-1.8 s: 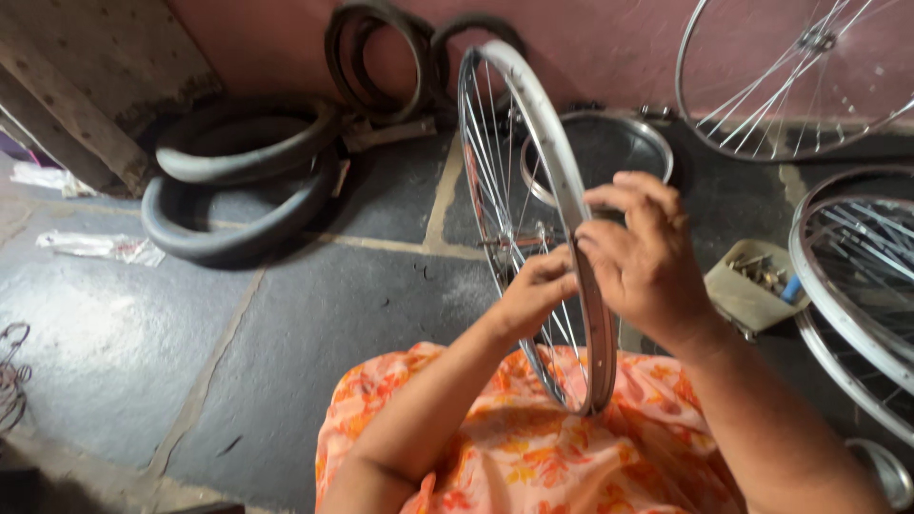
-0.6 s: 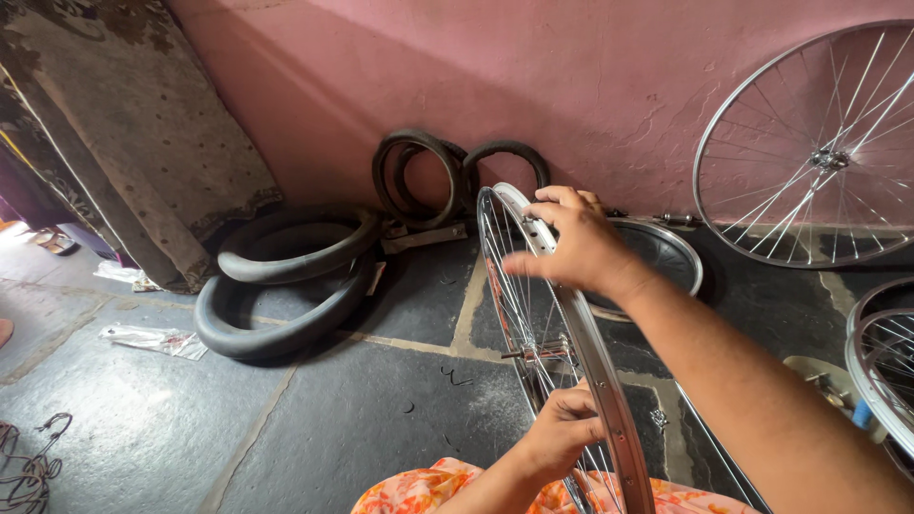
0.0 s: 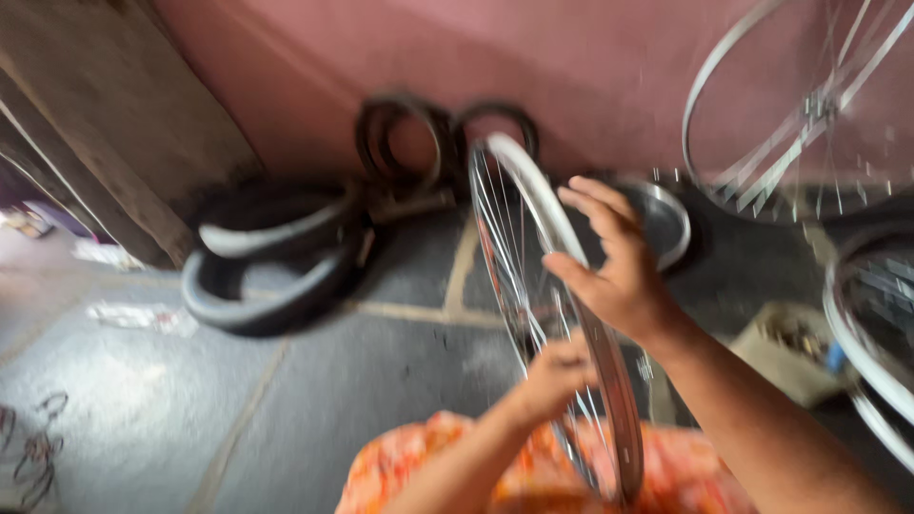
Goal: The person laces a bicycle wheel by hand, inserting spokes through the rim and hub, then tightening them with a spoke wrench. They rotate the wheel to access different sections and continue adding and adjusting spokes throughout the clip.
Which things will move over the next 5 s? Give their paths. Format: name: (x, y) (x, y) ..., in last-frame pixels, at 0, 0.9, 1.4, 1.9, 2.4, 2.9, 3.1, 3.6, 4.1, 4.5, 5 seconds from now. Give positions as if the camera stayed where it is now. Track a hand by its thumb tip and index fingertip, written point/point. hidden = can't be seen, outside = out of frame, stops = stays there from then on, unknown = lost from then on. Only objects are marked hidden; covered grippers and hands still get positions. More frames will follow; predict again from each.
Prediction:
left hand: (605, 377)/(611, 368) (612, 370)/(626, 367) (607, 374)/(618, 368) (610, 374)/(623, 364) (619, 362)/(634, 369) (621, 379)/(636, 368) (613, 383)/(641, 366) (610, 373)/(617, 366) stops
right hand: (553, 264)/(568, 203) outside outside outside (760, 446)/(791, 421) (638, 452)/(626, 429) (635, 454)/(623, 438) (631, 397)/(628, 383) (626, 402)/(620, 385) (619, 385)/(619, 373) (618, 391)/(620, 379)

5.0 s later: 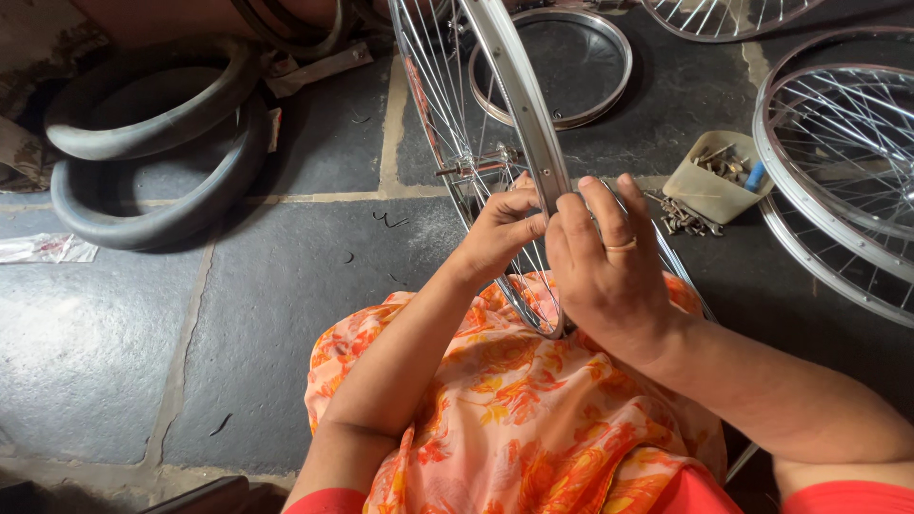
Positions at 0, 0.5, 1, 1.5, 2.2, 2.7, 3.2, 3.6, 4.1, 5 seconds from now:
partly laced silver bicycle wheel: (483, 157) (485, 154) (442, 152) (424, 144) (418, 129) (382, 134) (385, 135) (398, 138) (410, 140) (421, 146)
thin metal spoke: hidden hidden hidden hidden hidden hidden (700, 255) (568, 200) (544, 198) (531, 184)
left hand: (553, 223)/(566, 208) (548, 222)/(567, 207) (467, 220)/(441, 174) (328, 238)/(320, 174) (371, 230)/(337, 179) (304, 248)/(283, 190) (292, 255)/(268, 197) (299, 258)/(279, 198) (309, 264)/(295, 205) (322, 272)/(317, 211)
right hand: (561, 231)/(563, 218) (561, 251)/(577, 210) (456, 311)/(446, 260) (602, 195)/(598, 185) (704, 299)/(702, 293) (707, 302)/(711, 300) (728, 280)/(728, 285) (634, 240)/(625, 227) (607, 229)/(594, 217) (592, 196)/(580, 191)

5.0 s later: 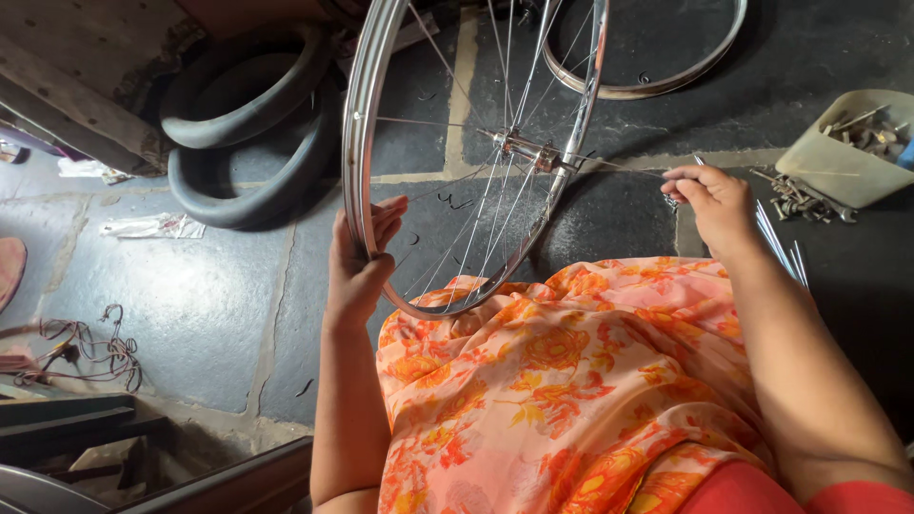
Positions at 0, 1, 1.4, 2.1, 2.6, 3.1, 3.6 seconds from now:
partly laced silver bicycle wheel: (483, 136) (514, 138) (490, 143) (453, 148) (448, 148) (468, 149) (465, 151)
thin metal spoke: (607, 167) (509, 153) (463, 147) (408, 129) (414, 113) hidden hidden
left hand: (384, 267)/(378, 208) (460, 252)/(439, 192) (447, 125)/(459, 121) (350, 90)/(349, 106) (387, 59)/(390, 42) (392, 191)/(401, 176) (424, 240)/(419, 203)
right hand: (681, 181)/(667, 175) (559, 171)/(559, 134) (541, 173)/(551, 95) (523, 173)/(523, 132) (521, 170)/(519, 136) (532, 168)/(530, 130) (628, 156)/(634, 109)

